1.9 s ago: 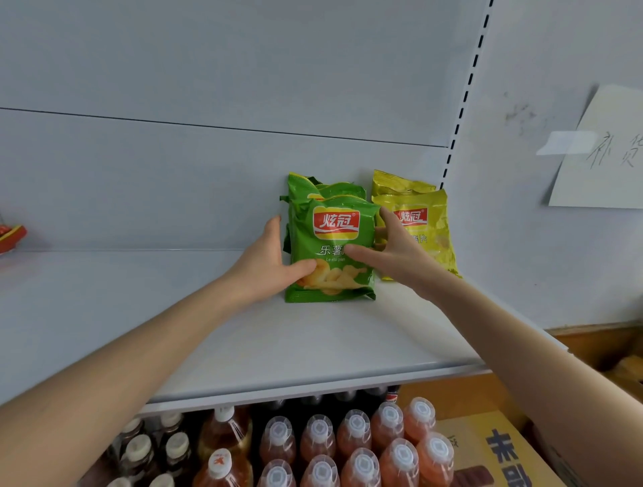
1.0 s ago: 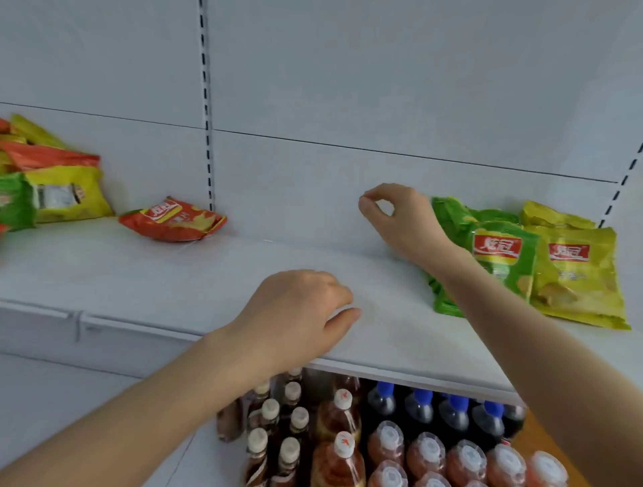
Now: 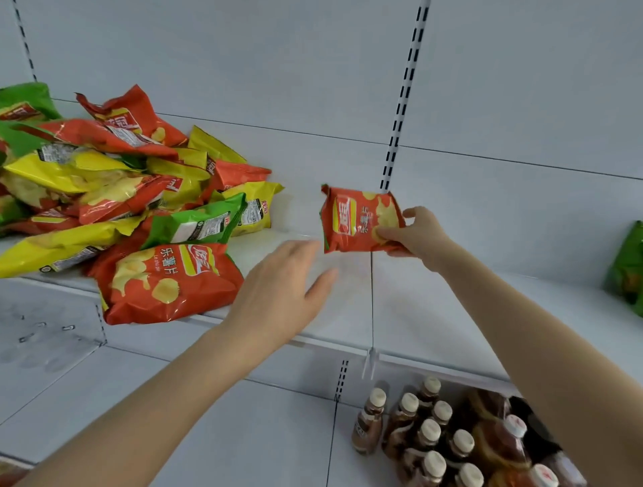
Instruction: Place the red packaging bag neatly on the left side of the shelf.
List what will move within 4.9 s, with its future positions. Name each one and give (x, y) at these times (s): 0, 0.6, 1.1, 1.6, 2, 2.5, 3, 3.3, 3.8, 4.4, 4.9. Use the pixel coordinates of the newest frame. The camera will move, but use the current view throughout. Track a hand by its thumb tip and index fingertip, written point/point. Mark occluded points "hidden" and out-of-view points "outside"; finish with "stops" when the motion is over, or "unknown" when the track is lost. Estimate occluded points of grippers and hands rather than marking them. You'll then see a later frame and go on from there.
red chip bag: (360, 220) (342, 238) (313, 218) (227, 180) (235, 190) (109, 107) (81, 119) (125, 126) (125, 134) (94, 132) (95, 126)
red chip bag: (171, 283) (171, 283) (171, 283) (160, 284) (121, 221) (13, 111) (50, 121) (85, 123) outside outside outside
red chip bag: (239, 177) (239, 177) (239, 177) (239, 177) (239, 177) (239, 177) (251, 188) (236, 97) (133, 121) (96, 109) (98, 118)
left hand: (341, 261)/(321, 241) (306, 207)/(297, 190) (158, 137)/(206, 159) (84, 139)/(77, 116) (90, 127)/(100, 122) (45, 98)/(26, 87) (49, 105)/(35, 100) (100, 112)/(68, 105) outside/(17, 90) (39, 128)/outside (34, 127)/outside
right hand: (375, 230)/(400, 215) (367, 193)/(383, 169) (292, 197)/(281, 216) (199, 268)/(243, 262) (227, 201)/(238, 163) (256, 163)/(270, 186) (259, 175)/(269, 170) (259, 115)/(264, 75) (158, 136)/(150, 113) (132, 119)/(146, 103) (178, 186)/(203, 221)

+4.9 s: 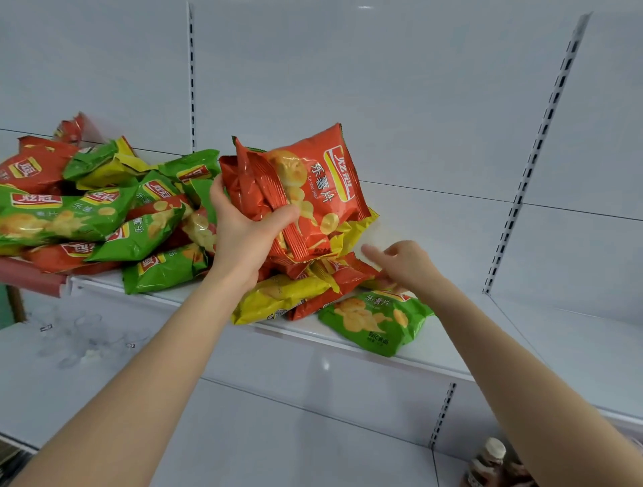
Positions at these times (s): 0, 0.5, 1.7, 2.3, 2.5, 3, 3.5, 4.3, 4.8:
red chip bag: (231, 181) (292, 180) (630, 255) (628, 263) (629, 264) outside (618, 268) outside outside
red chip bag: (261, 201) (319, 195) outside outside outside outside (634, 288) outside outside
red chip bag: (313, 189) (373, 172) outside outside outside outside outside outside outside
red chip bag: (337, 281) (452, 231) outside outside outside outside outside hidden hidden
left hand: (297, 202)/(230, 168) (356, 201)/(288, 171) outside/(595, 241) outside/(599, 251) outside/(600, 252) outside outside/(578, 257) outside outside
right hand: (364, 243)/(377, 273) (489, 230)/(496, 227) outside outside outside outside outside outside outside

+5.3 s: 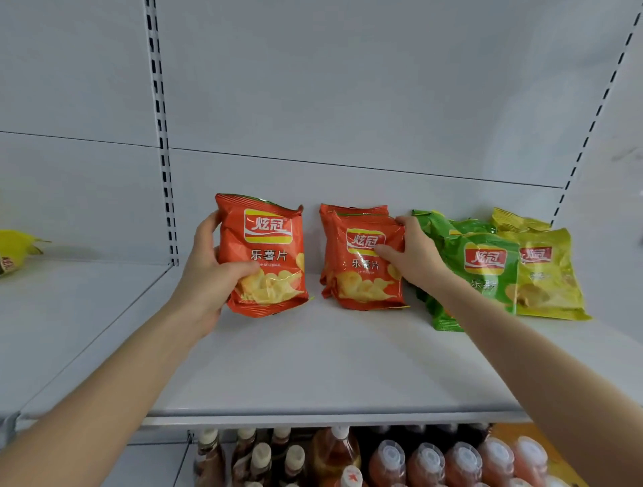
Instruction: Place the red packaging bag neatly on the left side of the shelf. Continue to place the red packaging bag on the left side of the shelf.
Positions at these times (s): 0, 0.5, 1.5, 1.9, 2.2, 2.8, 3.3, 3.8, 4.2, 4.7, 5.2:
red chip bag: (263, 255) (287, 261) (371, 279) (372, 274) (371, 274) (370, 273) (375, 272) stops
red chip bag: (368, 261) (365, 264) (359, 224) (359, 224) (359, 224) (359, 224) hidden hidden hidden hidden hidden
left hand: (261, 264)/(232, 207) (282, 270)/(257, 210) (359, 317)/(359, 251) (358, 308)/(362, 248) (352, 306)/(362, 252) (353, 307)/(371, 261) (352, 330)/(341, 329) (14, 372)/(15, 389) outside outside outside
right hand: (374, 244)/(394, 217) (356, 290)/(357, 240) (368, 243)/(368, 219) (373, 232)/(374, 209) (383, 223)/(385, 217) (380, 217)/(383, 207) (356, 196)/(354, 207) (50, 190)/(63, 198) outside outside outside

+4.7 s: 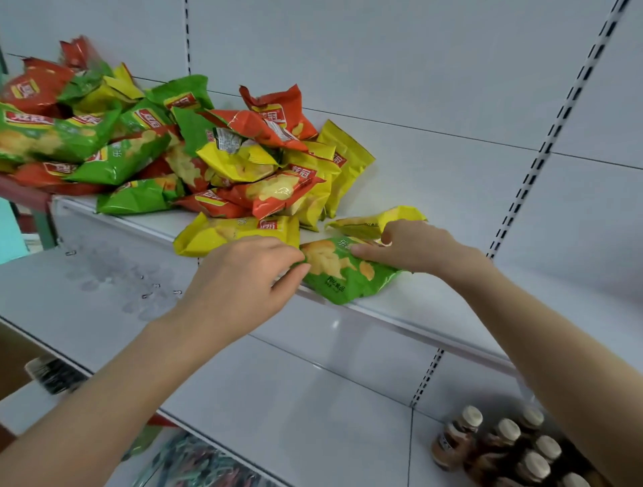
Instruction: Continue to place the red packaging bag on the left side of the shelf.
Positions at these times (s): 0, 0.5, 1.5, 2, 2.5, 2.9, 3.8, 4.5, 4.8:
green chip bag: (347, 268) (344, 229) (156, 167) (120, 78) (66, 65) (92, 46) (66, 55) (265, 116) (443, 168)
red chip bag: (256, 129) (256, 129) (275, 122) (216, 134) (179, 129) (185, 109) (149, 98) (324, 158) (468, 205)
red chip bag: (279, 109) (279, 109) (279, 109) (279, 109) (288, 122) (231, 91) (202, 89) (374, 164) (574, 243)
red chip bag: (276, 191) (276, 191) (276, 191) (276, 191) (276, 191) (276, 191) (280, 196) (479, 165) outside
left hand: (306, 262)/(298, 270) (330, 208)/(321, 176) (156, 150)/(154, 129) (181, 92)/(173, 92) (139, 92)/(110, 70) (149, 24)/(154, 60) (163, 84)/(127, 73) (351, 168)/(294, 124) (536, 254)/(455, 173)
right hand: (348, 246)/(386, 248) (363, 218)/(381, 183) (278, 120)/(283, 125) (230, 129)/(226, 119) (289, 118)/(312, 111) (246, 93)/(271, 66) (297, 181)/(326, 182) (523, 212)/(551, 211) outside

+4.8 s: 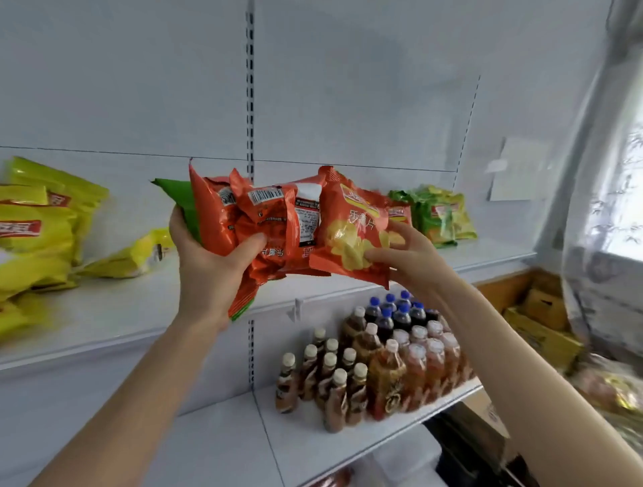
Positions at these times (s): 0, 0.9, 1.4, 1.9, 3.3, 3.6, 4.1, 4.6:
green chip bag: (181, 199) (306, 191) (319, 198) (327, 205) (322, 191) (323, 195) (304, 194) (297, 187)
red chip bag: (216, 216) (323, 204) (333, 211) (341, 218) (343, 220) (340, 215) (326, 207) (322, 209)
red chip bag: (276, 223) (377, 201) (388, 210) (400, 216) (417, 231) (408, 226) (398, 205) (393, 202)
red chip bag: (354, 229) (412, 227) (408, 231) (415, 247) stops
left hand: (262, 235)/(195, 197) (354, 203)/(307, 188) (361, 215)/(319, 195) (369, 222)/(326, 201) (363, 208)/(320, 190) (366, 217)/(323, 194) (357, 200)/(306, 193) (342, 208)/(303, 188)
right hand: (363, 255)/(371, 226) (416, 227)/(428, 210) (397, 234)/(412, 212) (426, 208)/(432, 195) (393, 223)/(383, 209) (377, 202)/(374, 188) (386, 203)/(373, 202) (380, 195)/(378, 194)

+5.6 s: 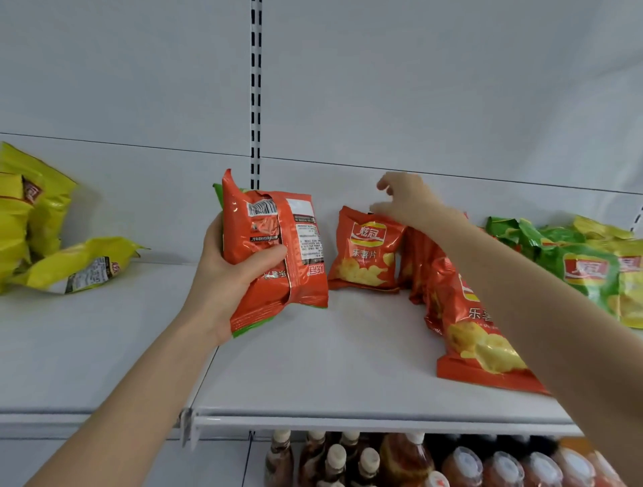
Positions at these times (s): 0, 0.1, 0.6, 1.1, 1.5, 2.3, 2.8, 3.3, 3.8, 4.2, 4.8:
green chip bag: (219, 196) (230, 193) (297, 210) (277, 224) (264, 216) (247, 207) (257, 236) (266, 243) (273, 245) (278, 244) (295, 253)
red chip bag: (274, 253) (284, 251) (356, 243) (374, 248) (378, 248) (332, 222) (388, 261) (381, 286) (363, 257) (362, 258) (368, 270)
red chip bag: (367, 251) (359, 210) stops
left hand: (286, 248)/(248, 205) (298, 249)/(252, 199) (366, 241)/(287, 175) (332, 243)/(282, 195) (308, 226)/(241, 181) (291, 223)/(249, 192) (257, 236)/(225, 200) (263, 242)/(238, 209) (268, 243)/(242, 207) (272, 242)/(248, 205) (290, 249)/(269, 211)
right hand: (371, 204)/(379, 186) (362, 180)/(365, 180) (347, 206)/(353, 191) (384, 195)/(375, 192) (388, 231)/(384, 215) (380, 203)/(388, 198) (375, 215)/(354, 195) (364, 296)/(351, 254) (349, 271)/(351, 234) (352, 272)/(345, 241) (470, 273)/(476, 254)

